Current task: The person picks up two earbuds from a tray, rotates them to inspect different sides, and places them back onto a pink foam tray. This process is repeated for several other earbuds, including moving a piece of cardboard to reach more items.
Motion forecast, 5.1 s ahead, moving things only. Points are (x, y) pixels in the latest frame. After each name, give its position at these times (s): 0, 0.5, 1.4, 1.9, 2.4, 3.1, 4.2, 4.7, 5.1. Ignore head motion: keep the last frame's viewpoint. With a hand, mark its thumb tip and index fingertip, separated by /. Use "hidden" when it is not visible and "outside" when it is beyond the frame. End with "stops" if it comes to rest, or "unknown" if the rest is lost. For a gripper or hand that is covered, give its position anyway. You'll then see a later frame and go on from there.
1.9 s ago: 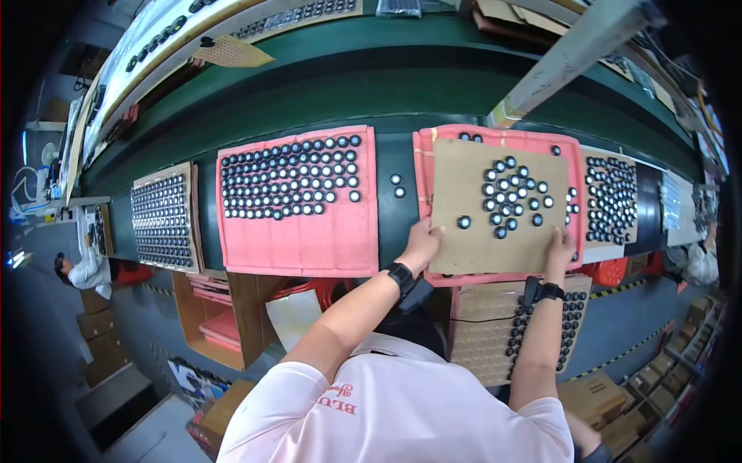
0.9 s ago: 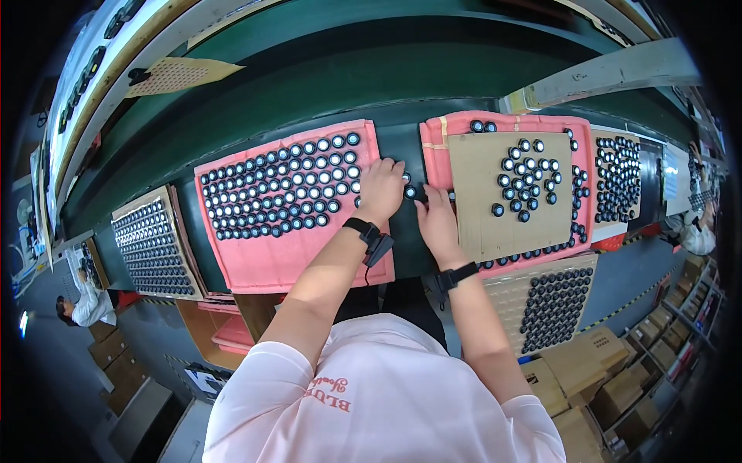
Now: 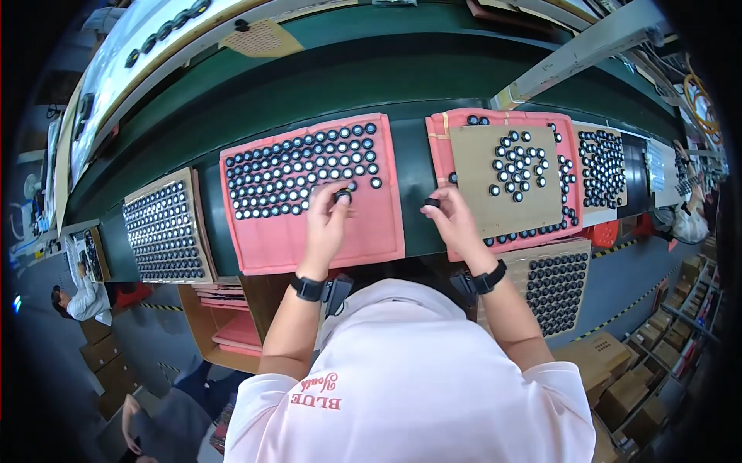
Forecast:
round black earbud: (342, 197) (320, 241) (359, 275) (367, 279) (367, 279) (383, 256) (400, 261) (394, 266) (403, 269)
round black earbud: (432, 204) (411, 240) (405, 298) (406, 295) (419, 314) (455, 284) (450, 282) (452, 258) (445, 255)
left hand: (348, 199)/(348, 184) (326, 261)/(314, 243) (350, 322)/(334, 302) (368, 326)/(355, 322) (366, 307)/(363, 292) (403, 292)/(406, 269) (399, 292)/(402, 261) (393, 295)/(393, 265) (396, 289)/(399, 266)
right hand: (428, 210)/(433, 197) (407, 250)/(406, 234) (407, 309)/(407, 298) (408, 311)/(417, 302) (412, 318)/(410, 307) (445, 306)/(465, 280) (435, 294)/(469, 269) (446, 273)/(458, 257) (437, 282)/(438, 277)

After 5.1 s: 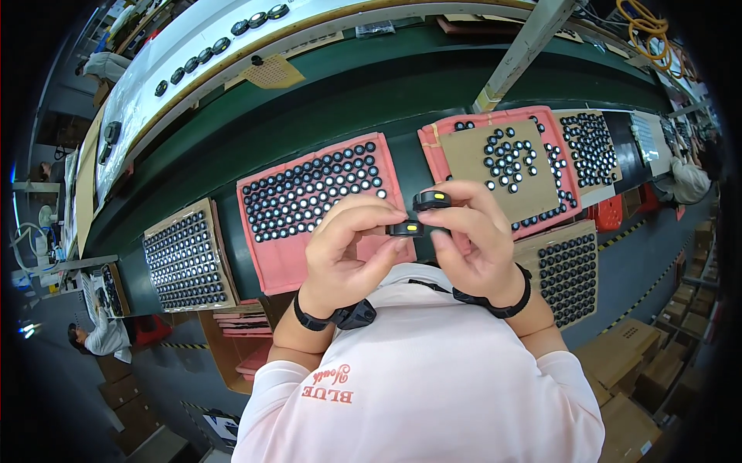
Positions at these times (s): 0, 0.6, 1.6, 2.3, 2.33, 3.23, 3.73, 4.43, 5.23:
round black earbud: (405, 229) (416, 238) (409, 236) (332, 203) (335, 206) (370, 196) stops
round black earbud: (432, 200) (441, 209) (436, 225) (423, 192) (421, 196) (408, 224) (361, 207) stops
round black earbud: (490, 185) (490, 185) (490, 185) (490, 185) (490, 185) (490, 185) (490, 185) (490, 185) (488, 165)
left hand: (399, 240)/(396, 212) (407, 248)/(411, 225) (424, 258)/(407, 206) (341, 212)/(334, 196) (342, 215)/(336, 200) (372, 204)/(368, 192) (354, 236)/(350, 220) (358, 236)/(353, 214) (355, 231)/(349, 210)
right hand: (432, 228)/(428, 215) (425, 242)/(433, 220) (429, 238)/(426, 236) (431, 205)/(431, 193) (431, 209)/(430, 197) (418, 237)/(417, 227) (372, 220)/(368, 214) (377, 217)/(374, 209) (488, 167)/(495, 161)

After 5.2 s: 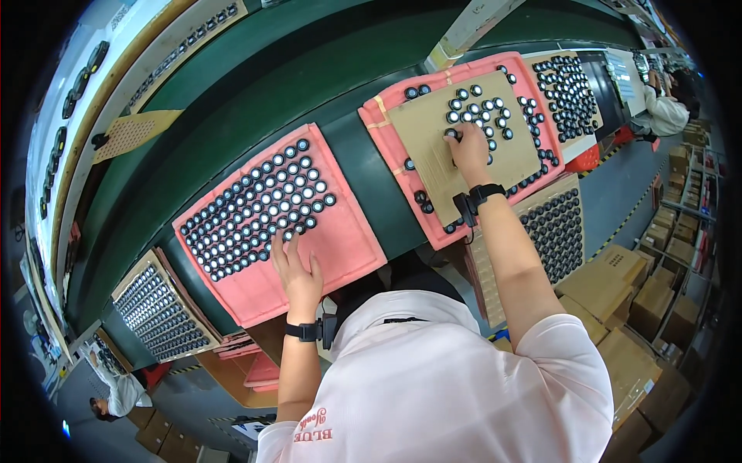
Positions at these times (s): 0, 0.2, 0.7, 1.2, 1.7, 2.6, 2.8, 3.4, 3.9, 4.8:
round black earbud: (452, 133) (432, 142) (384, 313) (373, 374) (375, 379) (385, 406) (385, 410) (382, 406) (387, 405) (328, 224)
left hand: (310, 255)/(296, 235) (308, 262)/(297, 245) (326, 305)/(314, 284) (376, 357)/(364, 339) (374, 358)/(366, 354) (390, 367)/(371, 366) (388, 367)/(372, 368) (386, 365)/(371, 363) (388, 362)/(375, 358) (306, 288)/(299, 284)
right hand: (452, 135)/(460, 127) (427, 147)/(433, 138) (384, 300)/(381, 290) (380, 340)/(373, 356) (384, 345)/(373, 333) (400, 347)/(394, 340) (398, 368)/(394, 351) (382, 366)/(398, 356) (382, 355)/(398, 348) (331, 222)/(337, 223)

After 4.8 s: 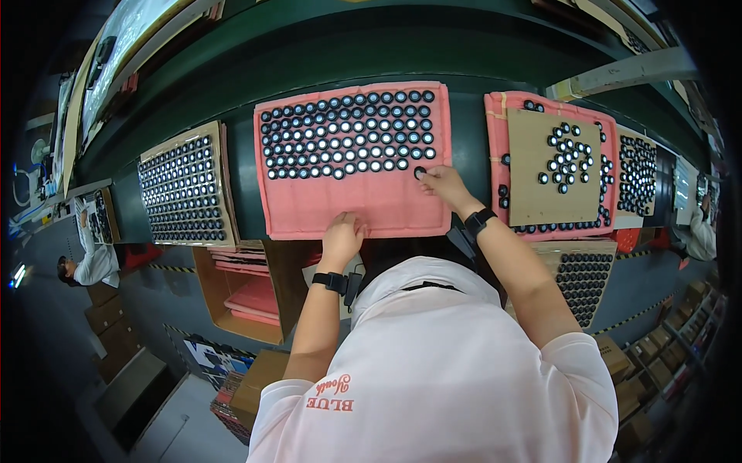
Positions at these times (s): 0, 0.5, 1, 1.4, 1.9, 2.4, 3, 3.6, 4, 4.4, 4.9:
left hand: (362, 224)/(356, 217) (342, 187)/(347, 187) (341, 180)/(347, 180) (344, 185)/(351, 185) (370, 324)/(381, 327) (395, 374)/(403, 375) (330, 274)/(332, 281) (319, 282)/(320, 287) (308, 282)/(307, 284) (324, 256)/(326, 257) (361, 201)/(368, 198)
right hand: (418, 175)/(420, 179) (423, 171)/(424, 178) (426, 169)/(425, 176) (437, 189)/(437, 193) (470, 227)/(469, 228) (431, 262)/(431, 263) (372, 230)/(371, 230) (391, 209)/(391, 202) unknown

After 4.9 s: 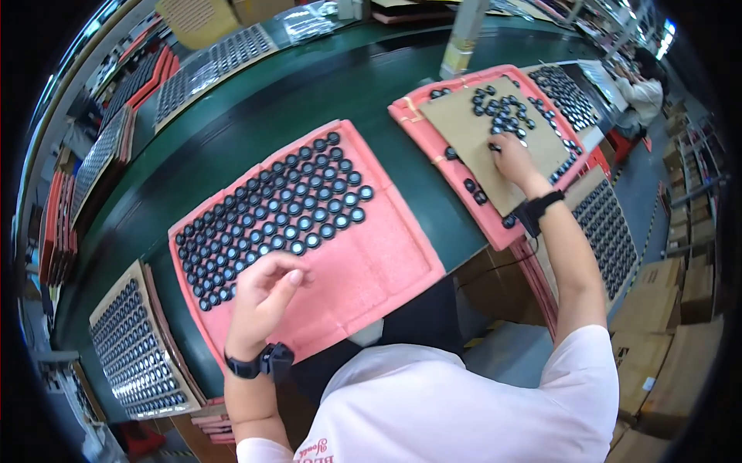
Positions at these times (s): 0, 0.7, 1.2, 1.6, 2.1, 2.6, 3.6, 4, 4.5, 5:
round black earbud: (495, 147) (267, 259) (277, 268) (284, 261) (284, 263) (283, 264) (277, 259) stops
left hand: (299, 274)/(306, 267) (275, 264)/(262, 249) (291, 273)/(279, 260) (284, 270)/(279, 258) (279, 273)/(270, 256) (283, 274)/(273, 260) (285, 276)/(267, 247) unknown
right hand: (498, 150)/(491, 138) (282, 246)/(269, 248) (294, 255)/(282, 256) (291, 281)/(280, 254) (294, 283)/(278, 252) (291, 275)/(282, 255) (292, 272)/(277, 251) unknown

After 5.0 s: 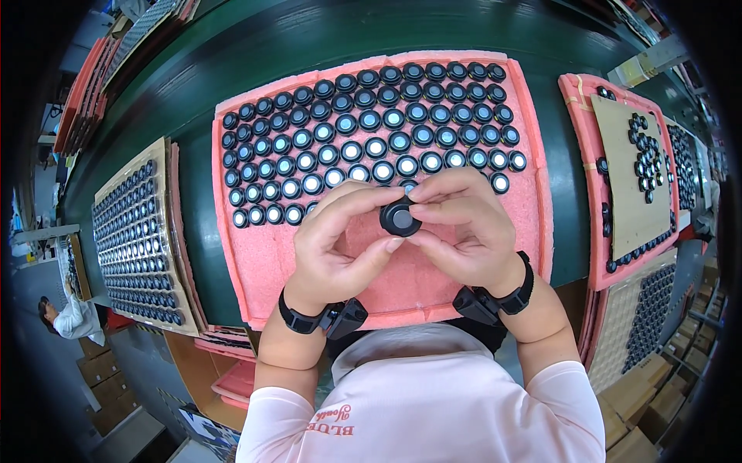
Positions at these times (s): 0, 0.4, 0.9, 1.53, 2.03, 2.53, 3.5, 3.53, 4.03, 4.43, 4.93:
round black earbud: (401, 218) (403, 217) (402, 219) (397, 226) (397, 226) (398, 219) (526, 191) (526, 191) (521, 184) stops
round black earbud: hidden hidden hidden hidden hidden hidden (656, 204) (656, 204) (656, 204) (652, 192) (647, 181)
left hand: (397, 238)/(394, 189) (390, 229)/(397, 188) (384, 224)/(397, 189) (385, 225)/(395, 199) (387, 213)/(395, 198) (388, 207)/(397, 194) (382, 196)/(385, 180) stops
right hand: (409, 240)/(412, 214) (415, 235)/(417, 199) (410, 233)/(418, 204) (409, 243)/(416, 215) (406, 243)/(413, 219) (404, 231)/(410, 206) (528, 196)/(537, 174) (526, 198)/(536, 174) (536, 189)/(546, 159) (631, 177)/(636, 165) (640, 181)/(645, 171)

